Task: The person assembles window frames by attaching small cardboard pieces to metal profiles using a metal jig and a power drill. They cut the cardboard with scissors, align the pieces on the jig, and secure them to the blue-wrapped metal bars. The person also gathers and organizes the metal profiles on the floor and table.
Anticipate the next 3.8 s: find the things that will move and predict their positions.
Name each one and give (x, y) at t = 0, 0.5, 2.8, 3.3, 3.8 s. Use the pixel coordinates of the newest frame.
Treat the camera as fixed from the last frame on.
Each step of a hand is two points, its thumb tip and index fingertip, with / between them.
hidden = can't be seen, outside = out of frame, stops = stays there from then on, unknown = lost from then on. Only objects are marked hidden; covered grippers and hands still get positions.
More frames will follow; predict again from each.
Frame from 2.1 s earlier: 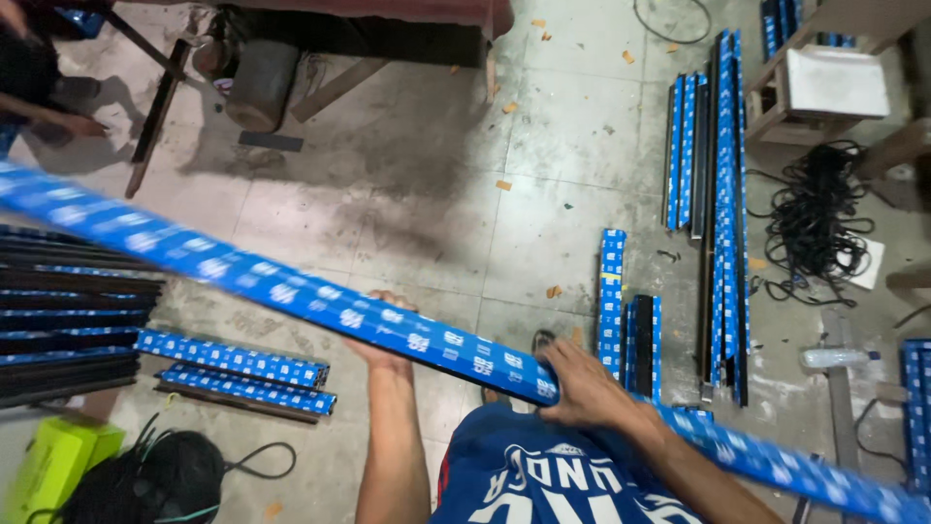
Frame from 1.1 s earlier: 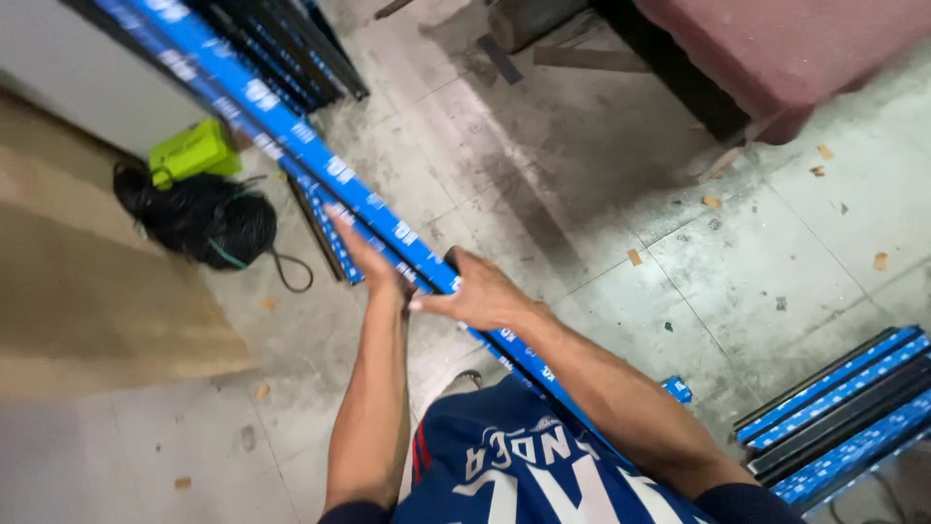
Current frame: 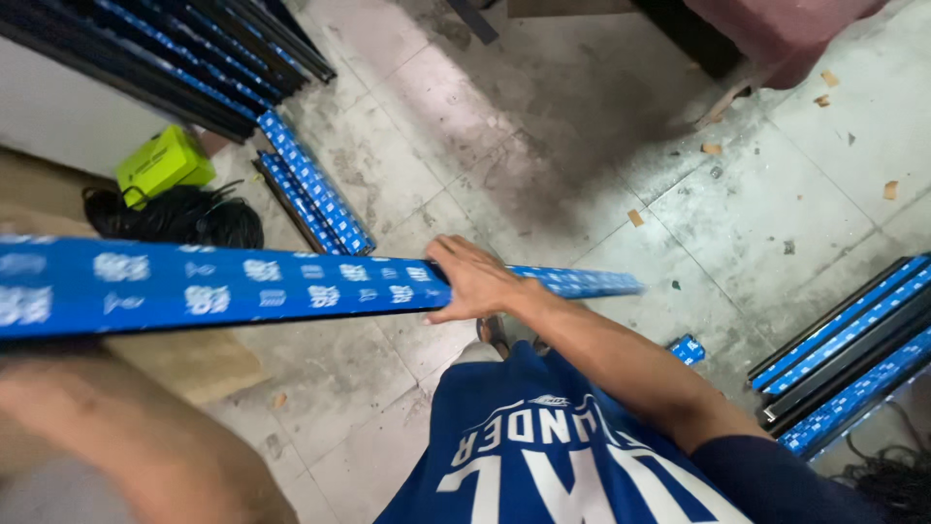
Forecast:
long black metal track profile with blue film: (335, 295) (265, 276) outside outside (178, 11)
long black metal channel profile with blue film: (342, 277) (270, 256) outside outside outside
right hand: (426, 325)/(427, 267) (396, 299)/(390, 248) unknown

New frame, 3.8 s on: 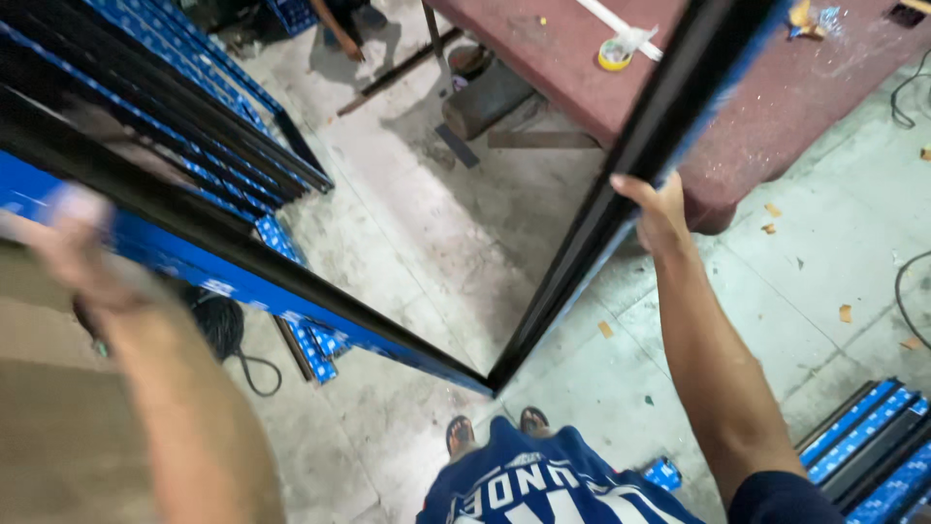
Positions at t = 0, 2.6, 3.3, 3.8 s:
long black metal track profile with blue film: (145, 226) (818, 43) outside outside
long black metal channel profile with blue film: (647, 146) outside outside outside
left hand: (113, 209)/(93, 138) (809, 5)/(807, 6) outside outside
right hand: (616, 181)/(628, 159) outside outside outside

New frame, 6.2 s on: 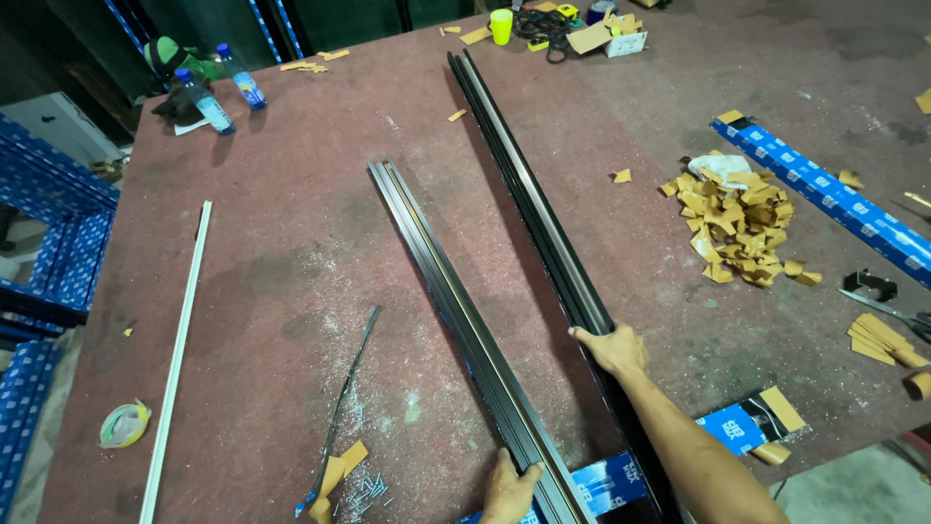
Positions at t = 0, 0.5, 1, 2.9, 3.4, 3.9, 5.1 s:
long black metal track profile with blue film: (502, 408) (510, 415) (510, 413) (461, 403) (435, 388) (398, 317) (442, 307)
long black metal channel profile with blue film: (575, 291) (572, 297) (585, 309) (638, 317) stops
short wide blue-wrapped profile with tan end pads: (640, 469) (640, 469) (640, 469) (640, 469) (640, 469) (640, 469) (621, 477)
left hand: (540, 464)/(510, 455) (539, 462)/(502, 454) (538, 457)/(496, 446) (522, 435)/(498, 424) (510, 432)/(487, 410) (437, 281)/(443, 288) (456, 425)/(421, 406)
right hand: (572, 330)/(607, 326) (613, 441)/(651, 389) outside unknown

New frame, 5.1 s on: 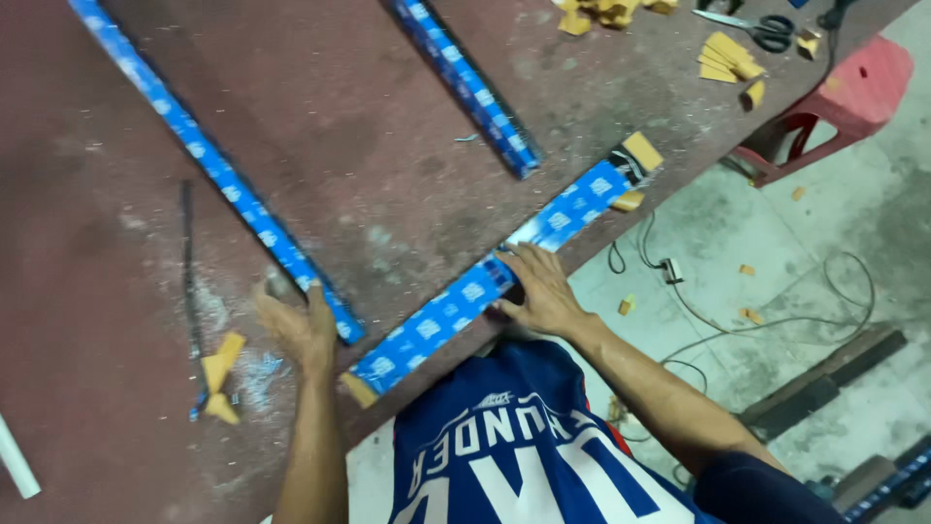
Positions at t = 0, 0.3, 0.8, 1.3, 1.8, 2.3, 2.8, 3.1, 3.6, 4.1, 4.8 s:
long black metal track profile with blue film: (204, 153) (316, 210) stops
short wide blue-wrapped profile with tan end pads: (502, 269) (520, 258) (459, 299) (435, 312) stops
small tan backing paper piece: (642, 151) (672, 135) (616, 176) (578, 200) (584, 190) (584, 193) (583, 196) stops
left hand: (321, 281)/(272, 276) (514, 306)/(477, 247) (444, 344)/(423, 309) (490, 312)/(462, 267) (509, 292)/(468, 258) (512, 288)/(470, 259) (508, 291)/(470, 260) stops
right hand: (497, 304)/(493, 253) (570, 260)/(550, 210) (527, 279)/(505, 246) (589, 192)/(575, 178) (575, 186)/(556, 177) (572, 191)/(552, 183) (573, 192)/(550, 185) (572, 192)/(549, 185) (578, 191)/(553, 182) (575, 191)/(550, 182) (578, 200)/(562, 185)

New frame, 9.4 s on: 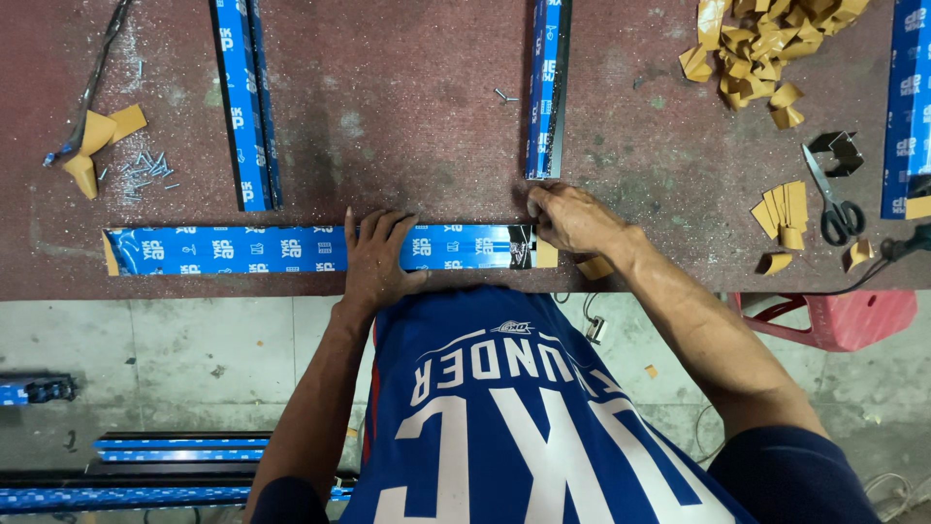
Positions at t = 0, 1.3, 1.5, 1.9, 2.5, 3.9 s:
short wide blue-wrapped profile with tan end pads: (332, 249) (332, 249) (333, 248) (338, 249) (336, 248) (385, 258)
small tan backing paper piece: (545, 252) (546, 253) (547, 247) (546, 256) (594, 265) hidden
left hand: (425, 275)/(416, 220) (426, 274)/(415, 219) (428, 273)/(416, 220) (427, 274)/(415, 221) (431, 272)/(415, 220) (210, 249)/(184, 245)
right hand: (543, 233)/(535, 219) (547, 250)/(548, 234) (563, 264)/(564, 250) (549, 238)/(545, 225) (589, 307)/(585, 299) (394, 285)/(392, 221)

